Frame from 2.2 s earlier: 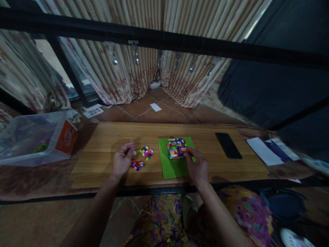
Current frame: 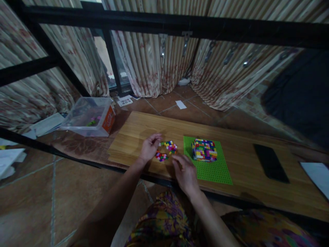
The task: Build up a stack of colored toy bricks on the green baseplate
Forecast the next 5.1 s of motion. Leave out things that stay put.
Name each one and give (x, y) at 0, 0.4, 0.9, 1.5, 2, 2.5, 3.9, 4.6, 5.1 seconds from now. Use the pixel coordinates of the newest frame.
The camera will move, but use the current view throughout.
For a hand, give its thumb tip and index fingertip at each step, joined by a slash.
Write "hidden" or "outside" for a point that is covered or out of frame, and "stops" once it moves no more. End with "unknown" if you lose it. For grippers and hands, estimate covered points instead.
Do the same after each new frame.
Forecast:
small toy brick: hidden (166, 157) (173, 158) (170, 152) (209, 157) (215, 155) (214, 153) hidden hidden
small toy brick: hidden hidden hidden hidden hidden hidden hidden (171, 153) (180, 159)
right hand: (176, 160)/(172, 157) (168, 159)/(164, 156) (176, 161)/(171, 161) (173, 156)/(168, 154) (211, 160)/(208, 157) (218, 156)/(213, 154) (217, 153)/(216, 151) (174, 156)/(171, 155) (182, 161)/(178, 161)

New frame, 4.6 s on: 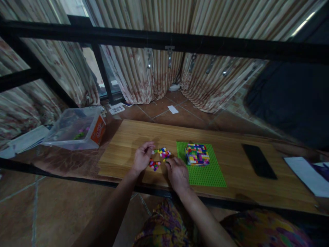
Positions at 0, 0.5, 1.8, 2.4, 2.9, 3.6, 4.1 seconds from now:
small toy brick: (166, 161) (174, 166) (207, 161) hidden hidden hidden hidden
right hand: (168, 164)/(165, 163) (176, 169)/(172, 169) (210, 159)/(210, 158) (217, 161)/(218, 163) (174, 172)/(170, 170) (164, 158)/(161, 158) (164, 161)/(163, 154)

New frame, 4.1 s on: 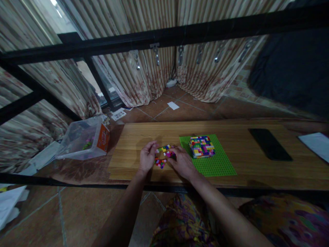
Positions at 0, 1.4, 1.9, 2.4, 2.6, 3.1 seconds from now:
small magenta toy brick: (169, 155) (216, 154) (213, 151) (214, 151) (213, 150) (211, 151)
right hand: (169, 158)/(167, 152) (218, 156)/(215, 154) (215, 152)/(214, 152) (217, 150)/(215, 152) (215, 149)/(214, 151) (214, 149)/(214, 151)

